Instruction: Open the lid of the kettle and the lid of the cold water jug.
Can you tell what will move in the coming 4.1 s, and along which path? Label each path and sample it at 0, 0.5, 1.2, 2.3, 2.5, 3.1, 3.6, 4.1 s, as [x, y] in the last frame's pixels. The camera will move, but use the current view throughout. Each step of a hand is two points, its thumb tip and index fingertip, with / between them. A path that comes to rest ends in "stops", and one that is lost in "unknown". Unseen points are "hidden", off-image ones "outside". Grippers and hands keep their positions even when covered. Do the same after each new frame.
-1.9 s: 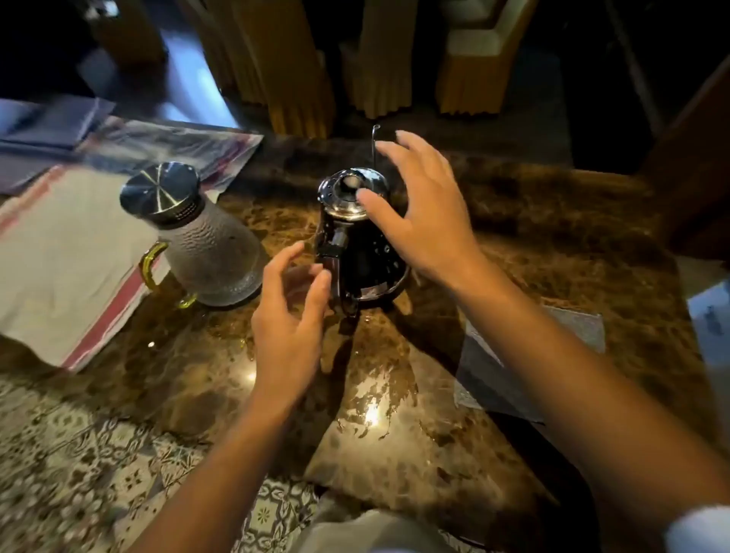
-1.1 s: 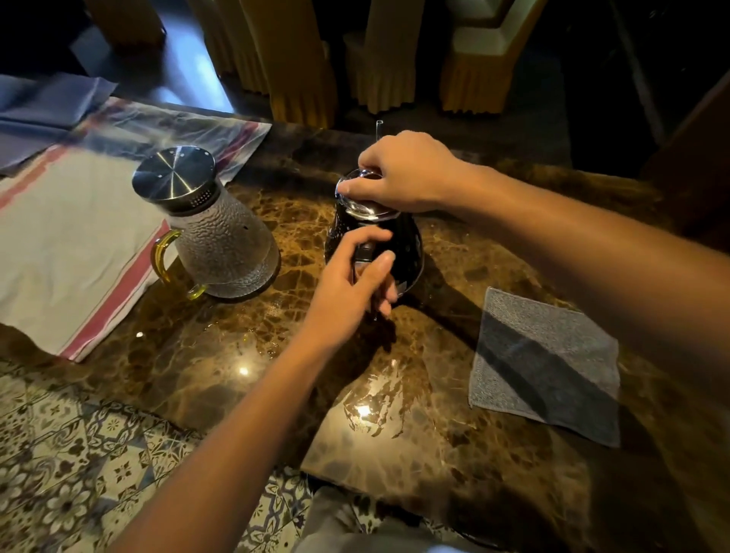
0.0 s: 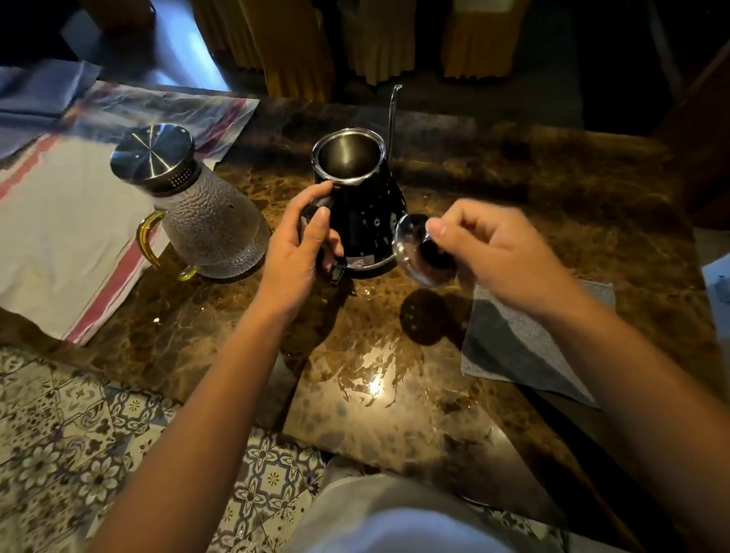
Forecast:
round steel kettle lid with black knob: [424, 249] [384, 350] [374, 365] stops
flat brushed steel jug lid: [154, 156] [154, 156] [154, 156] [149, 157] [144, 157] [157, 141] [154, 148] [198, 167]
left hand: [322, 209]/[326, 184] [320, 213]/[323, 189] [324, 222]/[324, 185] [141, 228]/[137, 197] [136, 227]/[132, 198] [149, 230]/[146, 200] [145, 224]/[132, 189] [153, 223]/[149, 190]
right hand: [431, 227]/[439, 253] [378, 340]/[393, 353] [376, 311]/[389, 316] [119, 183]/[120, 128] [113, 179]/[113, 119] [111, 160]/[141, 109] [127, 176]/[129, 100] [139, 187]/[183, 119]

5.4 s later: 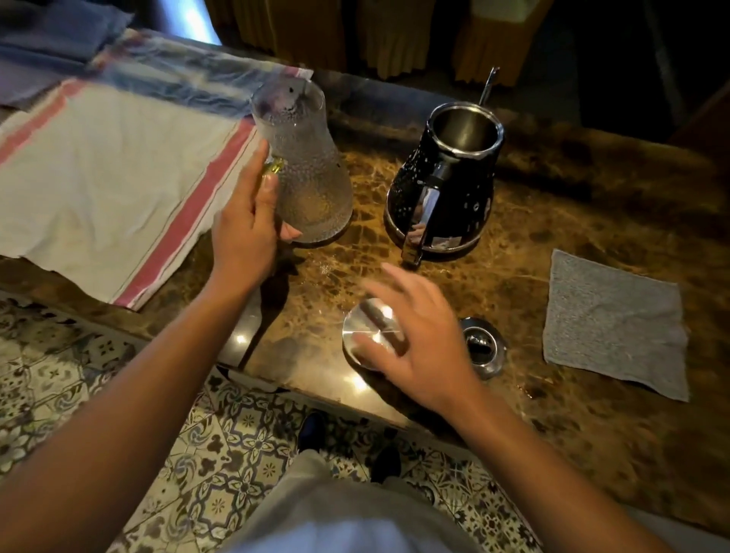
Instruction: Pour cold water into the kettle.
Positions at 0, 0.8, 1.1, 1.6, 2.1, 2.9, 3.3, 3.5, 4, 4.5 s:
textured glass jug with yellow handle: [303, 169] [284, 151] [289, 154] [316, 163] [340, 108] [346, 104] [342, 104] [339, 107] [335, 103] [335, 99]
left hand: [267, 177]/[260, 139] [259, 171]/[266, 153] [266, 161]/[264, 185] [293, 116]/[279, 146] [343, 48]/[311, 59] [389, 30]/[336, 46] [394, 36]/[334, 58] [395, 38]/[338, 55] [406, 34]/[343, 40] [409, 36]/[348, 29]
right hand: [355, 331]/[363, 278] [429, 183]/[407, 201] [441, 176]/[422, 212] [447, 175]/[432, 223] [449, 174]/[434, 223] [450, 173]/[436, 223] [449, 173]/[436, 224] [449, 172]/[437, 225] [448, 173]/[436, 225] [474, 173]/[431, 225]

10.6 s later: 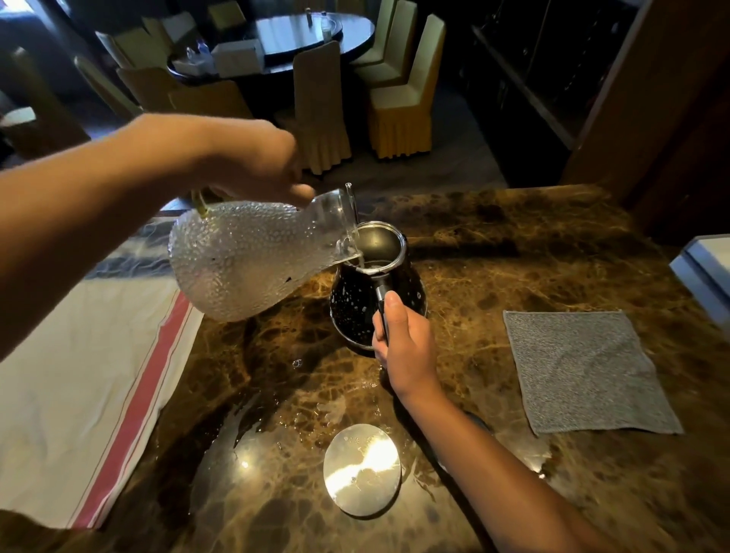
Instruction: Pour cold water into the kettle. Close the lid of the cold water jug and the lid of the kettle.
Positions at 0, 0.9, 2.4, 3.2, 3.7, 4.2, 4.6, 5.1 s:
flat brushed steel jug lid: [362, 470] [362, 470] [357, 471] [187, 264] [190, 270] [200, 278] [210, 276] [213, 269]
textured glass jug with yellow handle: [258, 255] [247, 298] [248, 317] [253, 331] stops
left hand: [311, 198]/[264, 201] [173, 273]/[205, 318] [206, 324]/[221, 349] [212, 334]/[219, 358] [212, 334]/[218, 359] [202, 331]/[219, 355] [203, 325]/[225, 353] [202, 358]/[196, 357]
right hand: [387, 294]/[381, 341] [389, 289]/[377, 341] [336, 519]/[320, 420] [157, 297]/[155, 235] [169, 302]/[159, 270] [172, 297]/[172, 275] [183, 280]/[177, 264] [362, 284]/[346, 279]

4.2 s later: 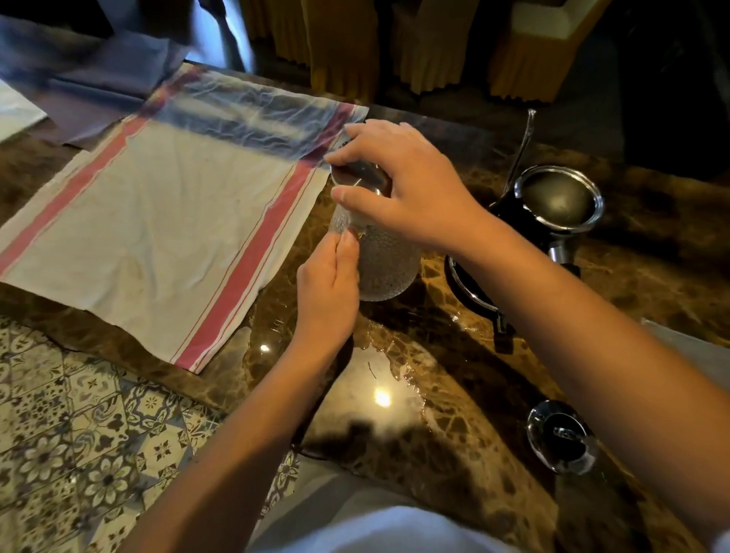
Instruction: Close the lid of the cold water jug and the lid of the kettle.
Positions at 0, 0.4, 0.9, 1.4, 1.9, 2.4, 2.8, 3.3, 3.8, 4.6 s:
round steel kettle lid with black knob: [561, 437] [561, 437] [561, 437] [561, 437] [568, 437] [603, 376] [650, 231] [575, 206] [568, 212] [563, 214]
flat brushed steel jug lid: [362, 173] [372, 174] [378, 167] stops
left hand: [346, 232]/[359, 264] [349, 225]/[357, 262] [358, 264]/[351, 260] [512, 309]/[528, 273] [581, 300]/[594, 267] [534, 276]/[546, 293] [525, 276]/[537, 284] [531, 276]/[544, 283] [531, 274]/[540, 282] [538, 274]/[548, 284]
right hand: [337, 185]/[333, 159] [355, 169]/[344, 149] [576, 244]/[561, 232] [601, 406]/[606, 394] [560, 433]/[555, 428] [598, 369]/[597, 387] [653, 209]/[650, 244] [570, 178]/[581, 210] [556, 183]/[567, 210] [528, 197]/[548, 208]

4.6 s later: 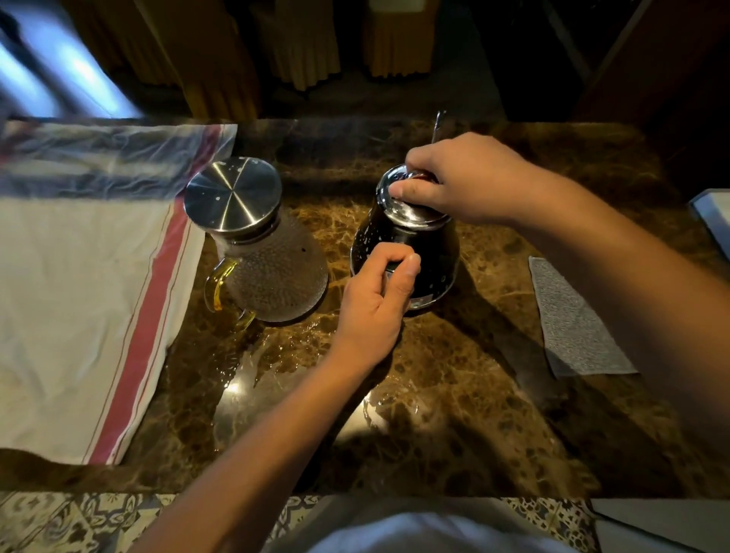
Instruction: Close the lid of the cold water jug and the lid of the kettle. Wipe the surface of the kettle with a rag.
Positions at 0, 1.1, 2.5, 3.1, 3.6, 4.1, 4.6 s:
round steel kettle lid with black knob: [413, 196] [504, 201] stops
gray square rag: [579, 322] [609, 316] [450, 209] [448, 261] [452, 281] [438, 272] [441, 274]
left hand: [411, 256]/[423, 262] [482, 181]/[470, 142] [435, 174]/[440, 177] [434, 170]/[441, 169] [431, 174]/[438, 174] stops
right hand: [387, 184]/[410, 189] [553, 314]/[567, 277] [447, 218]/[452, 202] [463, 247]/[446, 214] [432, 269]/[456, 232] [418, 257]/[453, 210] [415, 272]/[457, 218]

